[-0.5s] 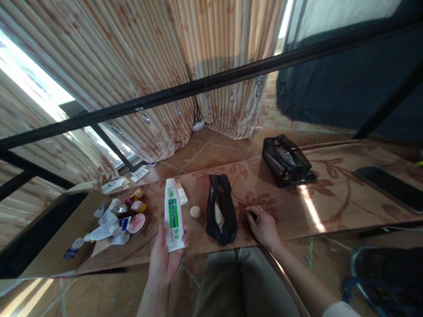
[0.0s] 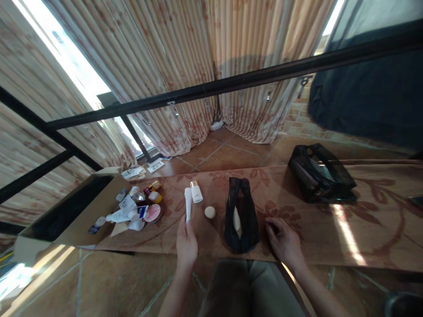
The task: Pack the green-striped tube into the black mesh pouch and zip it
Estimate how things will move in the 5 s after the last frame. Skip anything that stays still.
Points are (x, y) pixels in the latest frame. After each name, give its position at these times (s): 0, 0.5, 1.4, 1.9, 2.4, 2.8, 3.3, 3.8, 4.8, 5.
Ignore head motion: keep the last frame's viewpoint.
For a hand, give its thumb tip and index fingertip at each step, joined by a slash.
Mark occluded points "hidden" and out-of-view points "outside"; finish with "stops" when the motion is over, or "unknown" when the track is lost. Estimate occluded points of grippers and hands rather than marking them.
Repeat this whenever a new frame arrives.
white tube with green stripe: (188, 205) (200, 206) (202, 209) stops
white tube with purple lettering: (128, 207) (128, 207) (142, 199) (211, 214) (225, 225) (220, 224) (219, 225) (219, 228) (218, 230) (218, 232)
left hand: (189, 222)/(189, 216) (200, 221)/(193, 210) (146, 215)/(148, 212) (208, 244)/(212, 225) (210, 239)/(226, 236) (208, 240)/(222, 236) (209, 242)/(221, 238) (207, 243)/(220, 240) (207, 245)/(220, 239) (207, 246)/(221, 244)

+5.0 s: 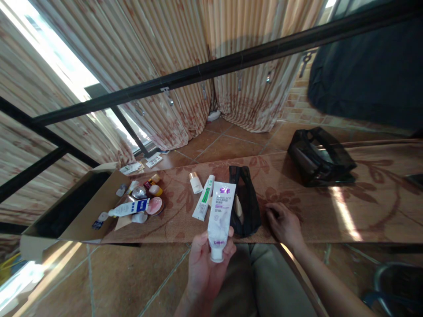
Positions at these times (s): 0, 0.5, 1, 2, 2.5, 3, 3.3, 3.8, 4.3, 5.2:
white tube with green stripe: (204, 197) (204, 197) (204, 197) (204, 197) (205, 196) (206, 194) (205, 192) (195, 189) (190, 199) (190, 201)
white tube with purple lettering: (220, 219) (226, 217) (224, 208) (243, 189) (245, 206) stops
left hand: (210, 232)/(224, 229) (217, 236)/(218, 223) (232, 232)/(226, 212) (260, 209)/(262, 199) (202, 211)/(199, 201) (205, 209)/(198, 201) (205, 207)/(201, 206) (197, 204)/(201, 205) (186, 206)/(196, 203) (187, 207)/(195, 205)

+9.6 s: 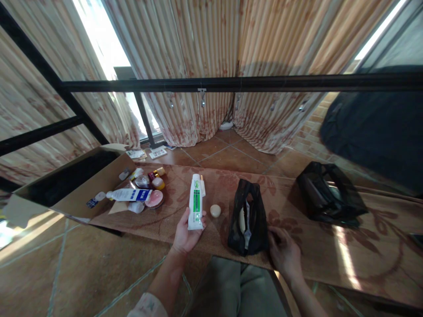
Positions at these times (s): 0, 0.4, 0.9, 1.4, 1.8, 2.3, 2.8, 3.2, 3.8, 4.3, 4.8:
white tube with green stripe: (196, 202) (196, 202) (196, 202) (197, 202) (197, 202) (198, 202) (204, 204) stops

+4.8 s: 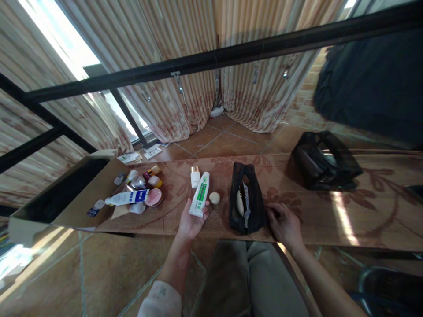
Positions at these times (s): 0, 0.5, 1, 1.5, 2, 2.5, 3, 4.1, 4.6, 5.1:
left hand: (191, 199)/(204, 196) (191, 199)/(203, 196) (191, 199)/(203, 196) (191, 198)/(203, 195) (192, 198)/(204, 196) (192, 199)/(204, 195) (192, 198)/(204, 195) (195, 197)/(204, 195) (201, 206)/(195, 196) (198, 209)/(199, 200)

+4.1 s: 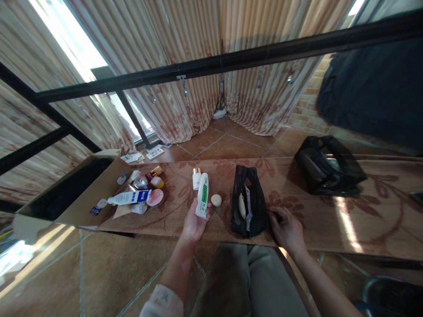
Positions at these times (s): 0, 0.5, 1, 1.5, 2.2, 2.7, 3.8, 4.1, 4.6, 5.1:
left hand: (197, 198)/(206, 197) (203, 207)/(197, 197) (200, 210)/(201, 201) (199, 216)/(200, 203) (198, 217)/(200, 203) (197, 217)/(199, 203) (198, 214)/(199, 203) (201, 213)/(200, 204) stops

